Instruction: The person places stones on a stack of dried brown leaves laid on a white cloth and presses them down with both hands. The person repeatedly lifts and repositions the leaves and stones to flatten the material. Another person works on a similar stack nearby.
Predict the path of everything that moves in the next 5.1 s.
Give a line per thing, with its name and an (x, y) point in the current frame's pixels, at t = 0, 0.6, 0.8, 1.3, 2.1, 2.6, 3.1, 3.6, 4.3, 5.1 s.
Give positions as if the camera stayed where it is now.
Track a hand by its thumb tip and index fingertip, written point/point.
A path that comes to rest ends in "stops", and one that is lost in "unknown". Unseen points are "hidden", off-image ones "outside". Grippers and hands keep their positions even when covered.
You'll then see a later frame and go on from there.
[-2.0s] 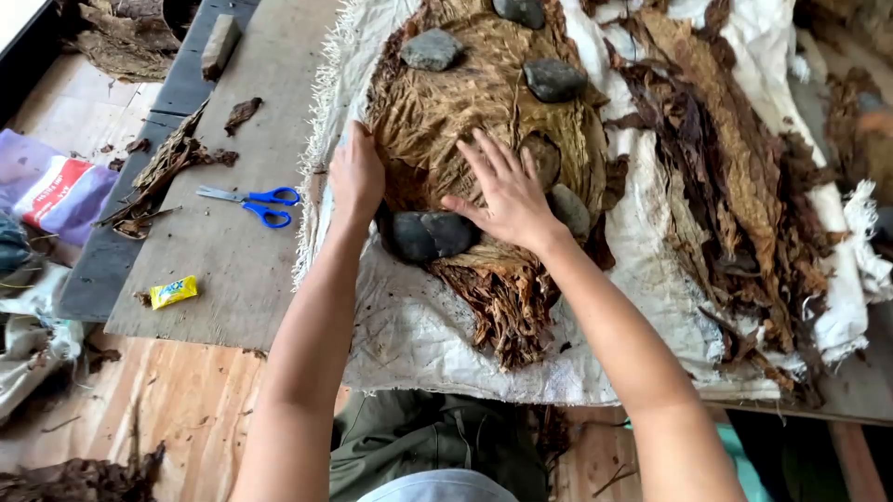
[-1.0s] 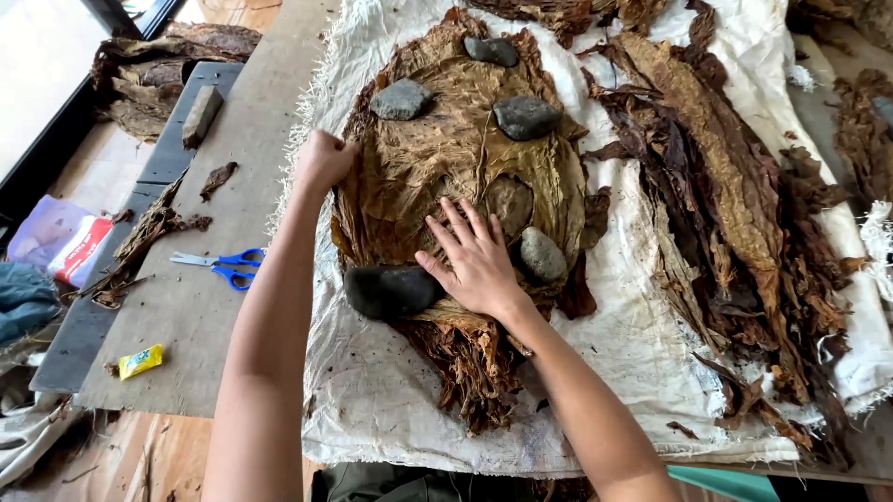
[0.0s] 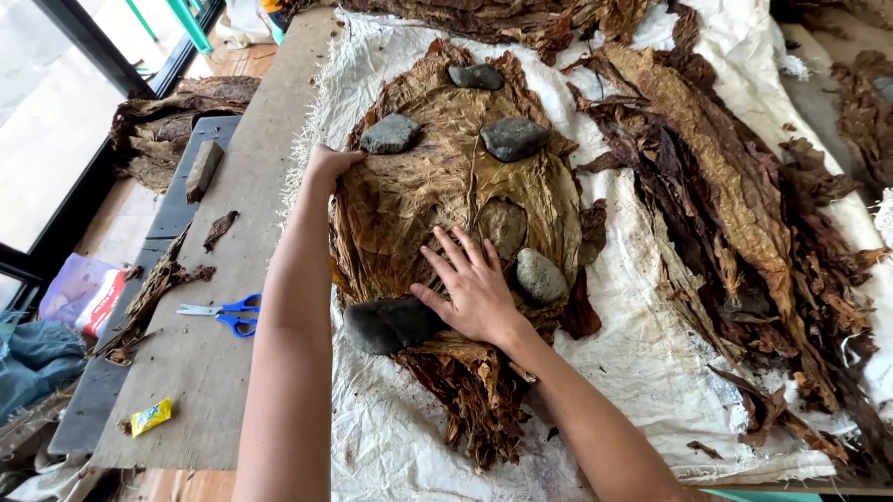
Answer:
large tan dried leaf: (726, 167) (726, 167) (726, 167) (726, 167) (733, 155) (766, 122) (585, 22) (440, 176) (451, 209) (450, 187)
left hand: (363, 150)/(341, 157) (344, 157)/(341, 166) (402, 153)/(395, 127) (413, 188)/(387, 166) (384, 222)/(355, 198) (390, 220)/(362, 197) (390, 220)/(364, 197) (426, 173)/(417, 174) (441, 186)/(405, 160) (451, 211)/(425, 169)
right hand: (410, 289)/(423, 252) (410, 290)/(423, 254) (410, 292)/(421, 253) (418, 294)/(420, 248) (727, 223)/(743, 215) (831, 195)/(820, 196) (538, 85)/(539, 83) (449, 205)/(453, 196) (469, 198)/(453, 178) (436, 202)/(446, 201)

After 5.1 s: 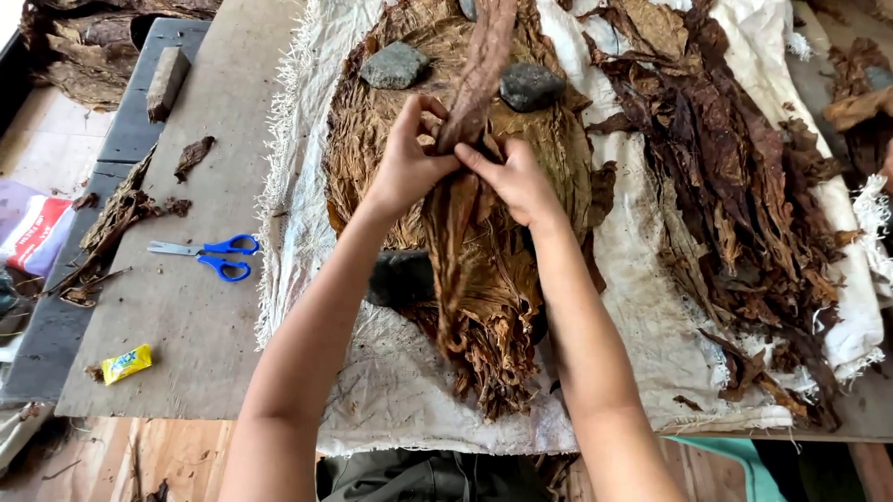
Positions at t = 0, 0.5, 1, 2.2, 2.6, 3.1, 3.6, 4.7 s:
large tan dried leaf: (465, 128) (467, 147) (442, 138) (489, 125) (491, 119) (501, 128) (465, 123) (491, 120)
large oblong dark stone: (402, 278) (402, 278) (402, 278) (402, 278) (402, 278) (402, 278) (402, 278) (538, 166)
left hand: (466, 154)/(444, 105) (439, 141)/(420, 127) (415, 103)/(415, 105) (456, 217)/(485, 192) (493, 205)/(458, 164) (492, 202)/(450, 156) (438, 167)/(409, 133) (526, 196)/(499, 154)
right hand: (451, 142)/(458, 144) (540, 123)/(523, 137) (451, 143)/(460, 128) (496, 149)/(515, 101) (519, 174)/(518, 161) (555, 179)/(562, 163) (551, 185)/(553, 174) (539, 200)/(535, 154)

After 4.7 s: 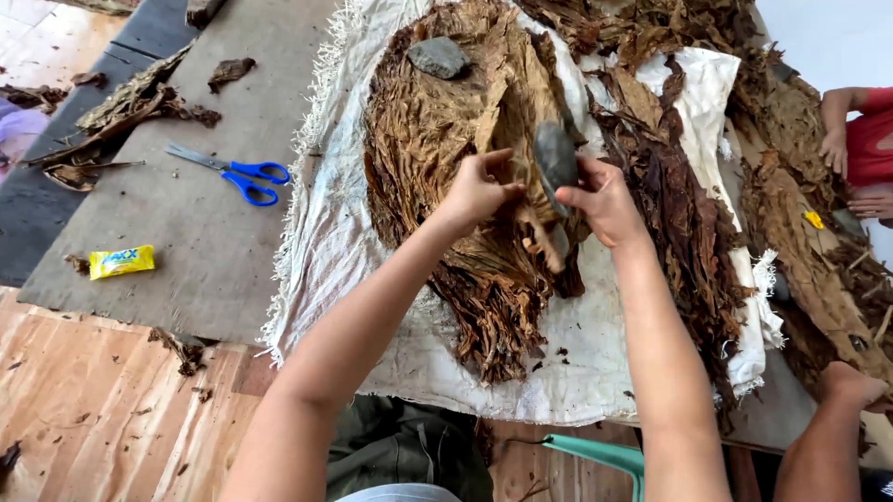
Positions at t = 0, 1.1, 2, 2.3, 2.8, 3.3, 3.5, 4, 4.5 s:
large tan dried leaf: (513, 119) (521, 151) (542, 110) (548, 96) (541, 71) (541, 87) (508, 136) (489, 151) (515, 109)
large oblong dark stone: (555, 165) (503, 242) stops
left hand: (532, 192)/(510, 151) (466, 160)/(463, 141) (470, 110)/(453, 123) (476, 116)/(458, 124) (476, 95)/(455, 79) (464, 36)/(462, 37) (452, 36)/(448, 40) (421, 62)/(423, 54) (522, 29)/outside
right hand: (548, 195)/(550, 155) (561, 125)/(581, 116) (564, 87)/(578, 75) (564, 97)/(578, 95) (560, 101)/(572, 102) (601, 89)/(597, 100) (606, 106)/(597, 110) (567, 126)/(564, 136) (565, 104)/(616, 54)

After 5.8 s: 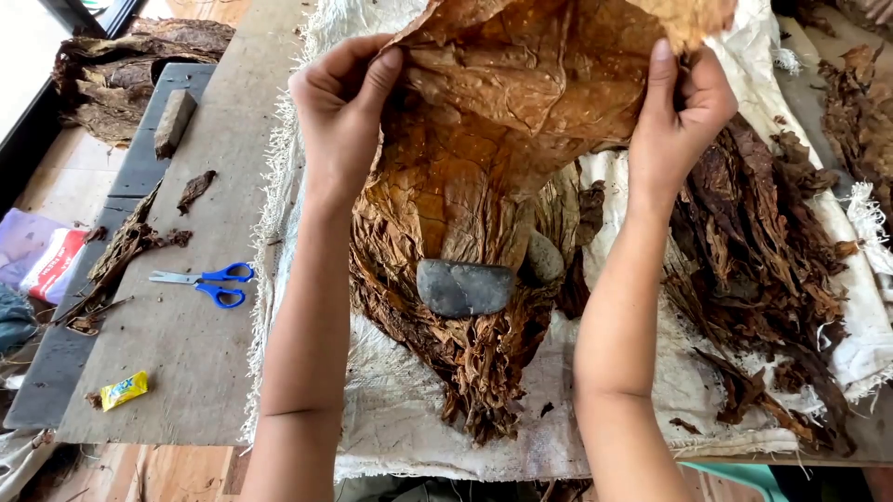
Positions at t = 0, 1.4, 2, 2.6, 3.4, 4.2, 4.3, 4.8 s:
large tan dried leaf: (509, 105) (459, 164) (470, 164) (462, 163) (469, 166) (442, 155) (447, 147) (481, 153)
angular grey stone: (381, 95) (381, 95) (381, 95) (381, 95) (381, 95) (369, 64) (364, 8) (399, 123)
left hand: (401, 58)/(400, 43) (373, 93)/(365, 96) (369, 126)/(392, 119) (392, 139)/(404, 125) (403, 144)/(397, 112) (385, 152)/(391, 107) (384, 155)/(387, 106) (407, 150)/(388, 108)
right hand: (665, 46)/(650, 75) (544, 127)/(551, 152) (556, 125)/(567, 121) (476, 131)/(491, 118) (405, 175)/(418, 124) (356, 82)/(392, 48) (347, 36)/(373, 0) (401, 158)/(404, 107)

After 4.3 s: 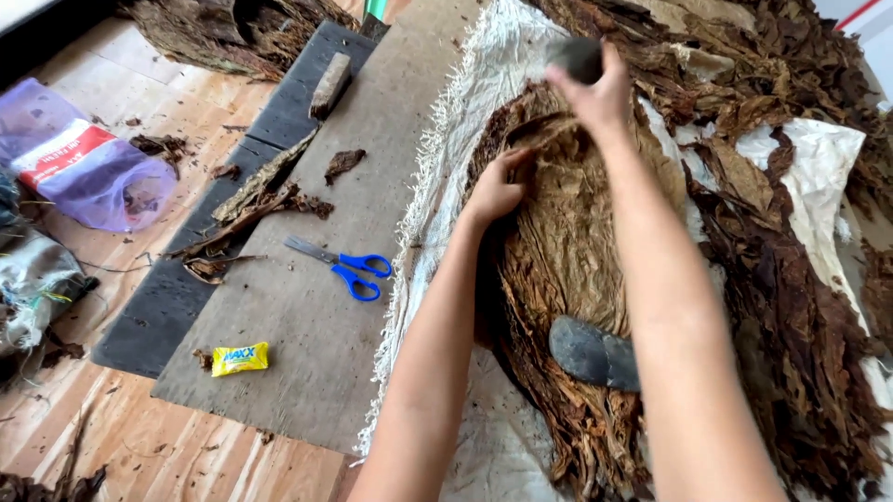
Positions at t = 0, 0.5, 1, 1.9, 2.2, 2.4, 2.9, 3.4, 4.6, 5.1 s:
large tan dried leaf: (579, 209) (594, 225) (605, 240) (669, 273) (648, 268) (622, 241) (609, 251) (608, 267) (619, 252) (612, 257)
angular grey stone: (576, 61) (539, 169) (539, 176) stops
round pale speckled stone: hidden hidden hidden (674, 386) (718, 430) (663, 303) (645, 306) (653, 313) stops
chunky dark grey stone: hidden hidden hidden hidden (708, 225) (708, 225) (708, 225) (708, 225) (692, 204) (871, 230)
left hand: (514, 193)/(532, 148) (523, 192)/(516, 145) (506, 201)/(512, 155) (670, 407)/(684, 377) (730, 477)/(777, 429) (671, 359)/(695, 295) (665, 346)/(658, 287) (594, 264)/(599, 230) (662, 212)/(659, 206) (653, 231)/(651, 234)
right hand: (544, 77)/(576, 54) (524, 200)/(541, 153) (578, 185)/(618, 125) (715, 242)/(706, 230) (681, 257)/(680, 256) (650, 277)/(652, 277) (650, 286)/(650, 286) (681, 255)/(693, 244) (634, 205)/(662, 193) (762, 230)/(782, 198)

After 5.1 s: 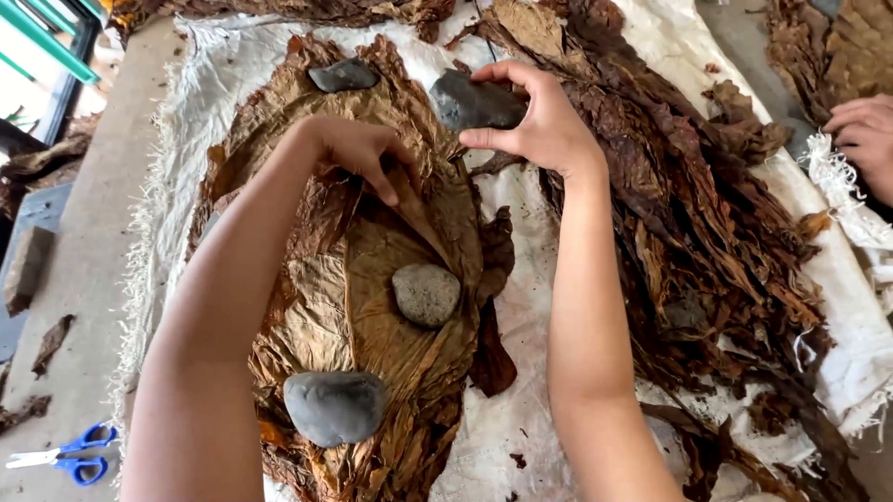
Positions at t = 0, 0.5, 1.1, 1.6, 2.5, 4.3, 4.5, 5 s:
large tan dried leaf: (370, 258) (369, 252) (396, 237) (388, 237) (343, 276) (373, 250) (364, 256) (364, 256)
chunky dark grey stone: (476, 103) (451, 170) (442, 201) (436, 197) (465, 217) stops
small flat dark stone: (343, 75) (343, 75) (343, 75) (375, 66) (218, 247) (277, 95) stops
left hand: (397, 201)/(418, 195) (464, 155)/(469, 157) (473, 86)/(473, 90) (379, 83)/(360, 64) (261, 287)/(234, 205) unknown
right hand: (461, 142)/(469, 83) (453, 209)/(443, 152) (459, 240)/(460, 189) (414, 220)/(457, 174) (311, 155)/(275, 137) (436, 126)/(432, 112) (426, 120)/(428, 115) (341, 121)/(337, 107)

